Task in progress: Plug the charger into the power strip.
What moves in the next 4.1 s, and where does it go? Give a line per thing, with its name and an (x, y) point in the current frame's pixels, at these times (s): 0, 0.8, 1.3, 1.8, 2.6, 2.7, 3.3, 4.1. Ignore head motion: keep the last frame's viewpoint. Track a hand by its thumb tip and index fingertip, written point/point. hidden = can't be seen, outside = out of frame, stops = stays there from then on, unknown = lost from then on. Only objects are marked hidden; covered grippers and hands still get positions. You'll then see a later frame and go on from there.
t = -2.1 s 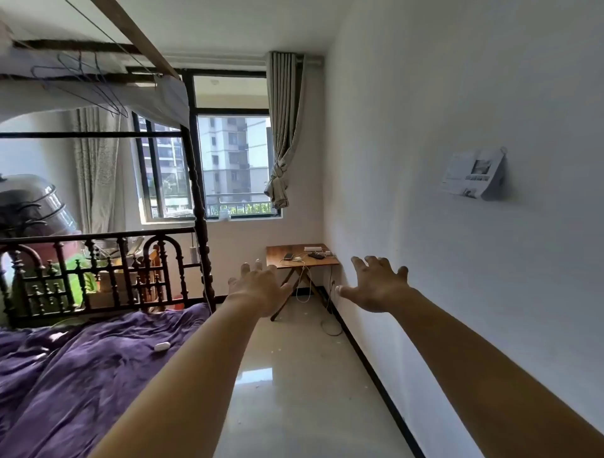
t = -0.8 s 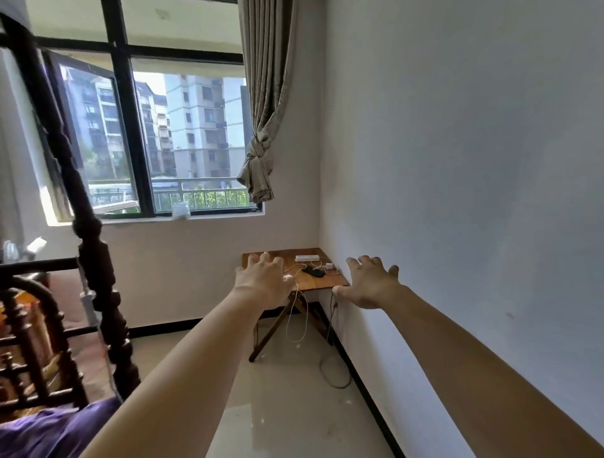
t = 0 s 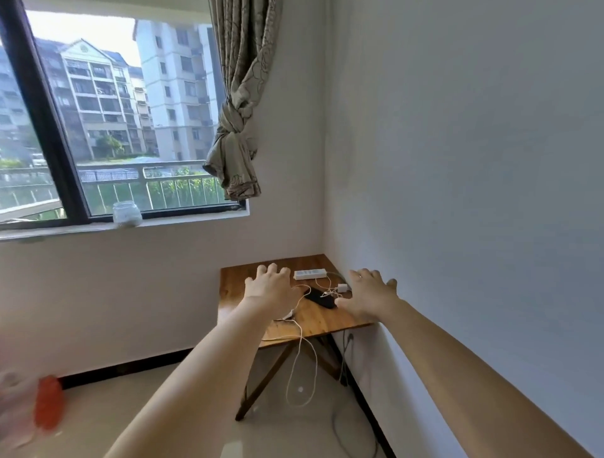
white charger plug: (343, 288) (343, 288) (343, 288) (338, 288) (329, 266) (328, 266) (323, 266) (318, 267)
white charging cable: (327, 288) (327, 288) (327, 288) (327, 288) (332, 266) (331, 266) (328, 267) (331, 273)
left hand: (299, 286)/(288, 267) (318, 249)/(313, 244) (315, 263)/(313, 263) (323, 288)/(321, 287) (324, 287)/(322, 286) (321, 278)/(319, 278) (320, 262)/(319, 264) (313, 278)/(310, 272)
right hand: (336, 296)/(347, 270) (339, 255)/(345, 247) (331, 266)/(337, 266) (340, 283)/(339, 278) (325, 262)/(328, 261) (323, 261)/(326, 260) (323, 258)/(321, 257) (318, 265)/(318, 262)

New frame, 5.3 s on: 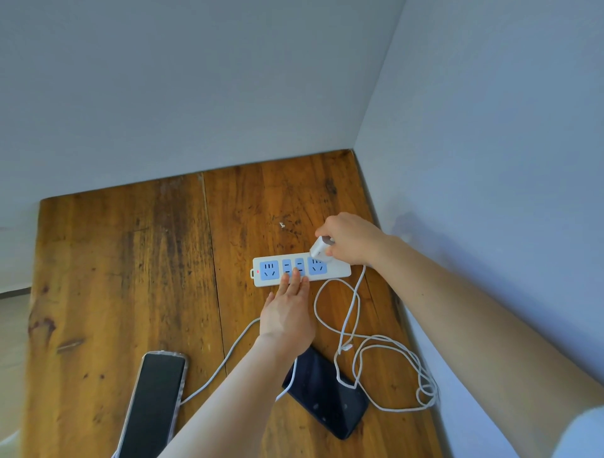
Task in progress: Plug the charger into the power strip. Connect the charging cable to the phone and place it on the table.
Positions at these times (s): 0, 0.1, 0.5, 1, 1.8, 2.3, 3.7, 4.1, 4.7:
white charger plug: (321, 248) (322, 248) hidden hidden (321, 261) stops
black phone: (326, 393) (326, 393) (326, 393) (326, 393) (326, 393) (326, 393) (320, 377) (323, 413) outside
white charging cable: (370, 348) (370, 347) (369, 347) (357, 349) (348, 356) (353, 342) (381, 366) (379, 373) outside
left hand: (304, 309)/(304, 267) (304, 308)/(304, 266) (304, 307)/(304, 267) (306, 309)/(307, 267) (304, 317)/(305, 271) (315, 393)/(312, 361) (339, 391)/(310, 395) (334, 423)/(318, 410) outside
right hand: (325, 250)/(325, 244) (326, 250)/(326, 243) (319, 266)/(310, 250) (310, 266)/(304, 258) (317, 272)/(332, 254) (343, 350)/(341, 369) (388, 383)/(379, 386) (395, 385)/(389, 412) outside

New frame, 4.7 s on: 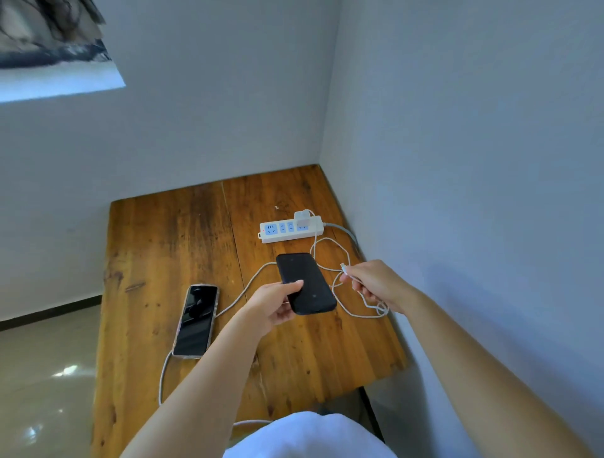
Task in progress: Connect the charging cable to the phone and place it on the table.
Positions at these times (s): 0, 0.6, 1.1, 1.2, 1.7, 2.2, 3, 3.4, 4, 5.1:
black phone: (306, 282) (287, 273) (297, 261) (300, 260) (304, 259) (307, 249) (308, 247) (308, 248) (308, 248) (305, 252)
white charging cable: (343, 279) (341, 295) (345, 299) (345, 300) (347, 302) (347, 302) (349, 308) stops
left hand: (305, 285)/(300, 287) (285, 278)/(283, 280) (300, 268)/(299, 273) (304, 268)/(302, 271) (311, 269)/(304, 271) (312, 258)/(307, 262) (303, 254)/(305, 254) (303, 253)/(303, 256) (304, 254)/(304, 257) (300, 260)/(299, 263)
right hand: (345, 265)/(341, 283) (317, 295)/(317, 316) (333, 279)/(332, 294) (336, 277)/(335, 292) (340, 279)/(338, 294) (341, 273)/(341, 291) (334, 279)/(336, 296) (335, 280)/(335, 295) (335, 280)/(334, 294) (332, 297)/(337, 307)

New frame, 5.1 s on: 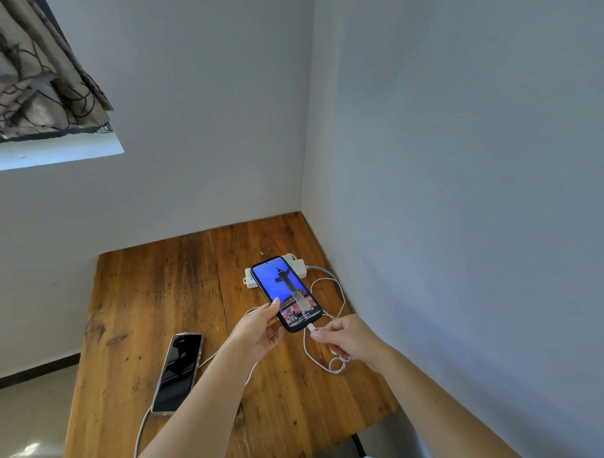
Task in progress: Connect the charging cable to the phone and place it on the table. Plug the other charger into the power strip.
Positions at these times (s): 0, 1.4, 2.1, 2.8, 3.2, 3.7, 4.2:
black phone: (286, 294) (309, 389) stops
white charger plug: hidden (219, 407) (222, 391) (257, 258) (258, 259) (249, 258) (250, 260)
white charging cable: (330, 349) (330, 318) stops
white charging cable: (208, 359) (208, 359) (221, 321) (261, 269) (258, 268) (245, 259) (250, 257)
left hand: (280, 301)/(280, 304) (273, 397)/(270, 393) (208, 395)/(208, 376) (257, 298)/(250, 273) (253, 303)/(251, 274) stops
right hand: (310, 335)/(316, 345) (307, 394)/(309, 394) (245, 389)/(235, 384) (265, 254)/(271, 260) (264, 252)/(268, 255) (253, 255)/(253, 250) (255, 260)/(255, 255)

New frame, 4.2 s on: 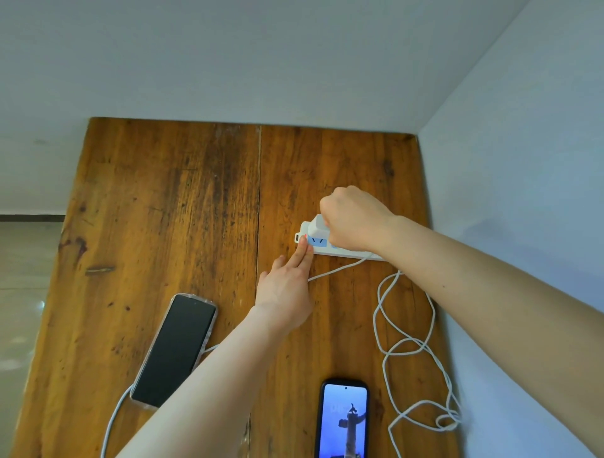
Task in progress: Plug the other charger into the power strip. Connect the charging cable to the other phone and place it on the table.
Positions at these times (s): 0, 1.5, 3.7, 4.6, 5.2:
white charging cable: (335, 270) (318, 279) (185, 402) (191, 449) (274, 397)
left hand: (299, 287)/(310, 239) (291, 290)/(296, 244) (13, 447)/(53, 439) outside (147, 393)/(135, 367)
right hand: (326, 224)/(330, 221) (319, 223)/(316, 209) outside outside (318, 447)/(305, 433)

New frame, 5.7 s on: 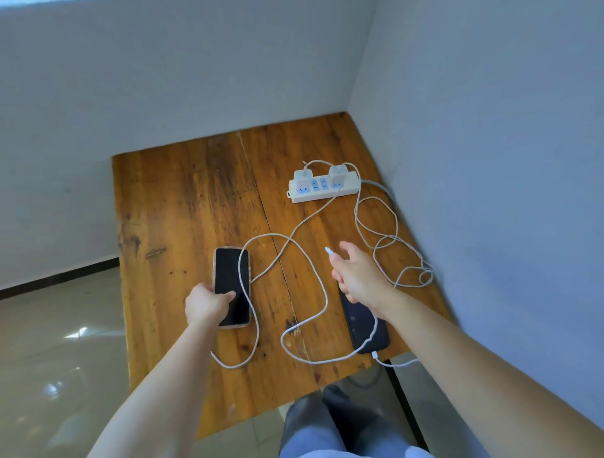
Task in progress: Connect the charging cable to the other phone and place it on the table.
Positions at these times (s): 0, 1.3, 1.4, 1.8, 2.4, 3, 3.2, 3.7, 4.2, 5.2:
phone in clear case: (231, 286) (267, 266) (267, 265) (262, 264) (262, 254) (265, 257) stops
white charging cable: (311, 264) (362, 365) (362, 364) (356, 360) (356, 358) stops
left hand: (236, 292)/(218, 295) (267, 276)/(251, 279) (268, 275)/(250, 280) (265, 277)/(248, 277) (264, 272)/(261, 266) (258, 277)/(261, 268) (257, 277)/(261, 268) (257, 276)/(260, 267) (260, 276)/(263, 265) (262, 280)/(266, 271)
right hand: (332, 255)/(334, 240) (315, 287)/(323, 305) (314, 288)/(321, 304) (310, 286)/(317, 306) (312, 296)/(310, 302) (311, 297)/(311, 307) (309, 298)/(310, 306) (309, 298)/(310, 308) (312, 296)/(313, 302) (314, 302)/(316, 311)

